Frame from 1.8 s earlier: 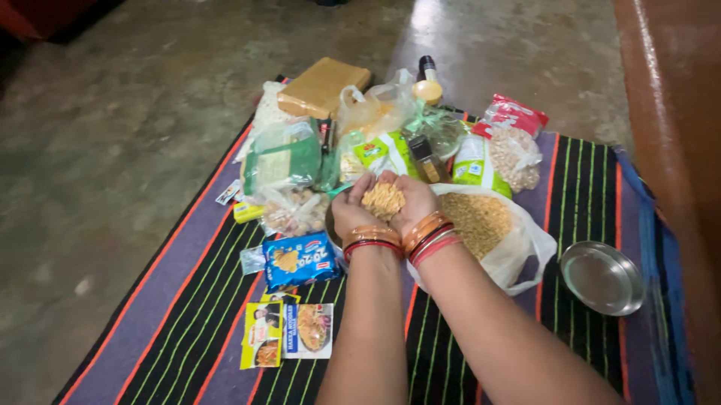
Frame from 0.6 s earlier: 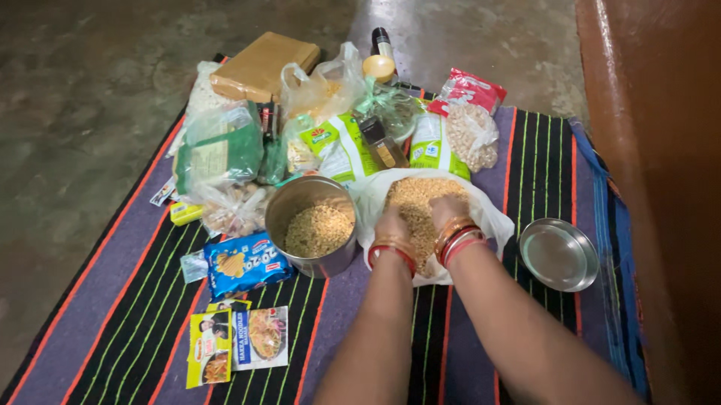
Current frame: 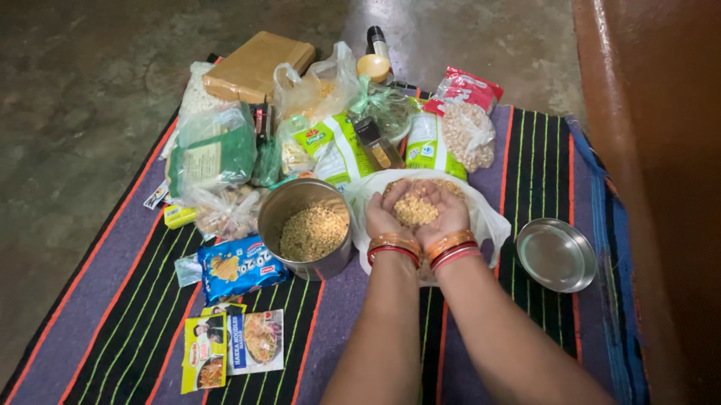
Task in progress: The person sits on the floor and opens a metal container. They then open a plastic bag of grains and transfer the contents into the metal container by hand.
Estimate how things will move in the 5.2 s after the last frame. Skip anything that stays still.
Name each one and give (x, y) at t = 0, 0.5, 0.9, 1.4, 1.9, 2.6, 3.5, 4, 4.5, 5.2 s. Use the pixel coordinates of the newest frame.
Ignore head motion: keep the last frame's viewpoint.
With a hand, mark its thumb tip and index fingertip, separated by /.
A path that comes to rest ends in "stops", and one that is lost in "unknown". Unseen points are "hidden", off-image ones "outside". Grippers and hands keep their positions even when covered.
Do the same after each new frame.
handful of yellow grains: (415, 209) (385, 155) hidden hidden hidden (412, 206) (317, 190) hidden hidden (413, 208)
left hand: (376, 194)/(406, 180) (335, 142)/(372, 118) (280, 192)/(299, 184) (350, 165)/(366, 169) (388, 209)/(394, 210) (377, 193)/(402, 184) (267, 187)/(296, 159) (289, 167)/(311, 165) (397, 161)/(410, 168) (383, 191)/(402, 188)
right hand: (445, 189)/(428, 185) (422, 127)/(402, 124) (324, 185)/(314, 189) (369, 158)/(359, 163) (422, 201)/(429, 200) (442, 183)/(419, 181) (339, 161)/(325, 161) (304, 169)/(289, 168) (404, 164)/(396, 163) (430, 191)/(413, 186)

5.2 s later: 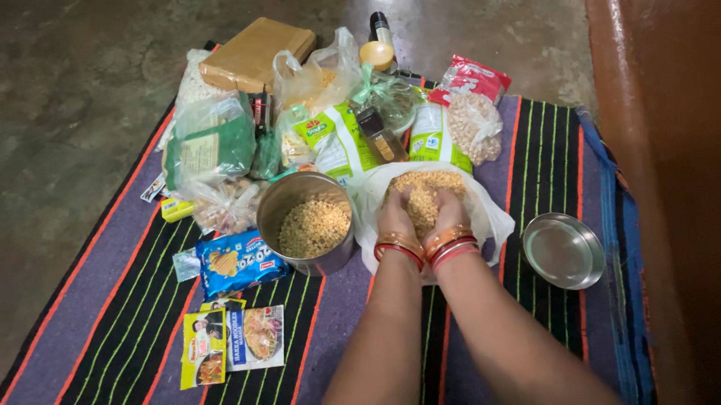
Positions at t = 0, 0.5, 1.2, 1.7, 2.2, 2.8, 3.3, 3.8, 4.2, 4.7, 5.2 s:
handful of yellow grains: (422, 206) (421, 203) (326, 197) (322, 209) hidden hidden (416, 208) (434, 205) (415, 194) (340, 207) hidden
left hand: (393, 190)/(412, 186) (383, 178)/(416, 170) (278, 182)/(310, 163) (284, 191)/(304, 182) (307, 154)/(332, 141) (399, 201)/(410, 203) (396, 198)/(408, 190) (398, 181)/(428, 169) (373, 171)/(404, 155) (299, 192)/(319, 177) (321, 148)/(338, 148)
right hand: (439, 189)/(422, 184) (436, 177)/(425, 174) (344, 167)/(329, 169) (327, 184)/(315, 187) (357, 146)/(345, 147) (444, 198)/(442, 207) (430, 188)/(420, 186) (447, 179)/(438, 176) (432, 163)/(423, 161) (336, 175)/(332, 176) (342, 150)/(326, 153)

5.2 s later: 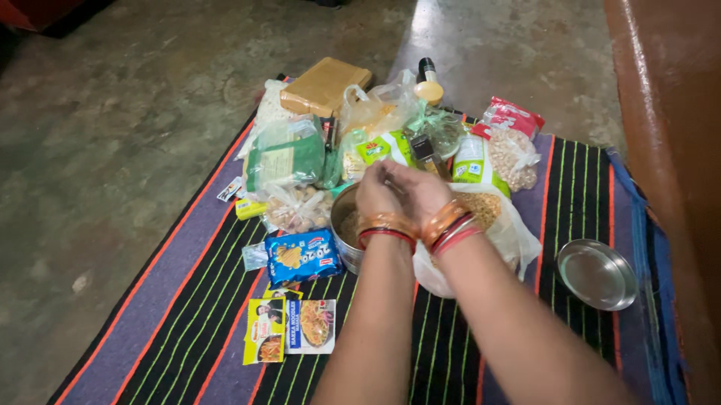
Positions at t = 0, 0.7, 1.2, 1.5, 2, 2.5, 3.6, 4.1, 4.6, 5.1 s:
white plastic bag of grains: (487, 231) (473, 235) (520, 223) (542, 225) (515, 241) (497, 217) (520, 226) stops
handful of yellow grains: hidden hidden hidden hidden hidden hidden (471, 226) (472, 187) (374, 220) hidden
left hand: (376, 162)/(390, 163) (446, 261)/(405, 258) (430, 208)/(434, 214) (483, 206)/(442, 182) (454, 237)/(446, 220) (452, 208)/(448, 193) (440, 207)/(464, 206) (432, 170)/(462, 157) (344, 209)/(358, 198) (423, 171)/(434, 171)
right hand: (395, 164)/(380, 166) (489, 257)/(517, 254) (570, 179)/(575, 182) (561, 202)/(603, 193) (524, 246)/(531, 225) (489, 197)/(489, 182) (498, 209)/(487, 207) (504, 166)/(491, 163) (374, 196)/(361, 196) (445, 172)/(435, 174)

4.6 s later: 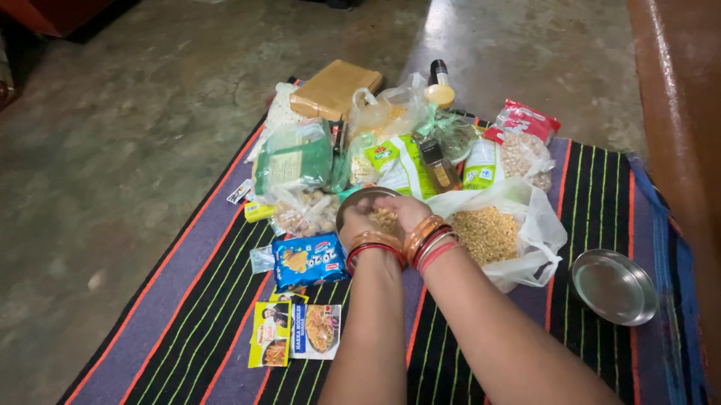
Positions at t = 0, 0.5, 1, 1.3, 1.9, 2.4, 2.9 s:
handful of yellow grains: (383, 219) hidden hidden hidden (484, 237) (444, 166) (385, 219)
left hand: (353, 208)/(368, 197) (434, 172)/(445, 173) (464, 233)/(471, 236) (468, 224)/(473, 225) (459, 214)/(476, 213) (410, 146)/(440, 140) (367, 200)/(379, 196)
right hand: (384, 197)/(371, 196) (457, 174)/(447, 175) (495, 239)/(482, 241) (494, 230)/(480, 226) (502, 223)/(490, 216) (465, 147)/(456, 144) (385, 192)/(372, 193)

